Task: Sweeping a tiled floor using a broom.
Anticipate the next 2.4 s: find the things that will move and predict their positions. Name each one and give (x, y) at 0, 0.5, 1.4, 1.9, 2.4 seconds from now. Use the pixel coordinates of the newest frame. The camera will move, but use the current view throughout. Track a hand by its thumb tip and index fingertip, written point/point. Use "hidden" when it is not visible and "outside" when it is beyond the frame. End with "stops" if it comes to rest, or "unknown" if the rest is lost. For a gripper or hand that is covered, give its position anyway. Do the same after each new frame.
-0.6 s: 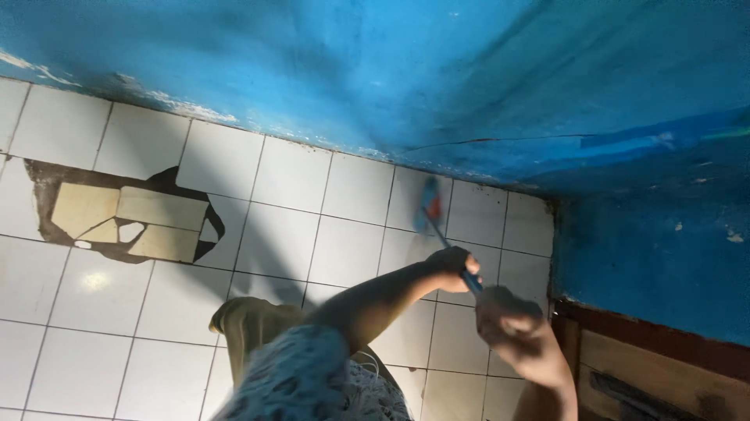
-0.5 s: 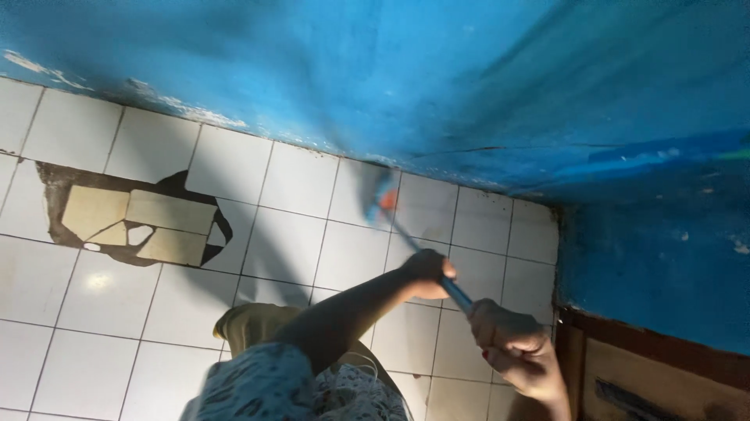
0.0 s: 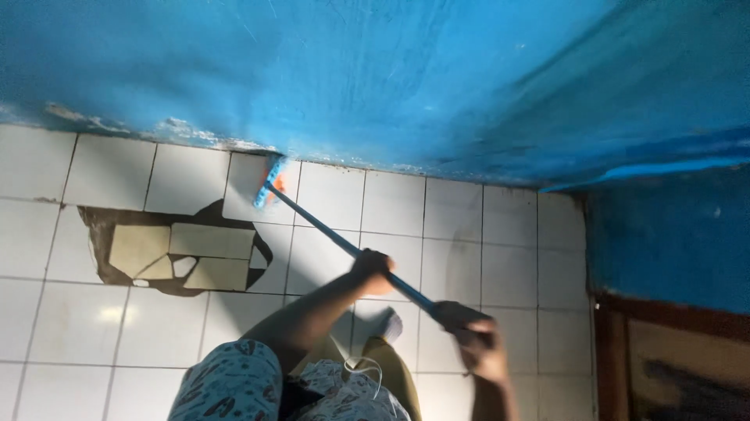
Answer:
blue broom with orange bristles: (336, 239) (462, 308) (332, 330) outside outside
left hand: (399, 283)/(389, 279) (484, 381)/(476, 367) (370, 389)/(365, 384) outside outside
right hand: (470, 341)/(475, 330) (460, 412)/(471, 406) outside outside outside

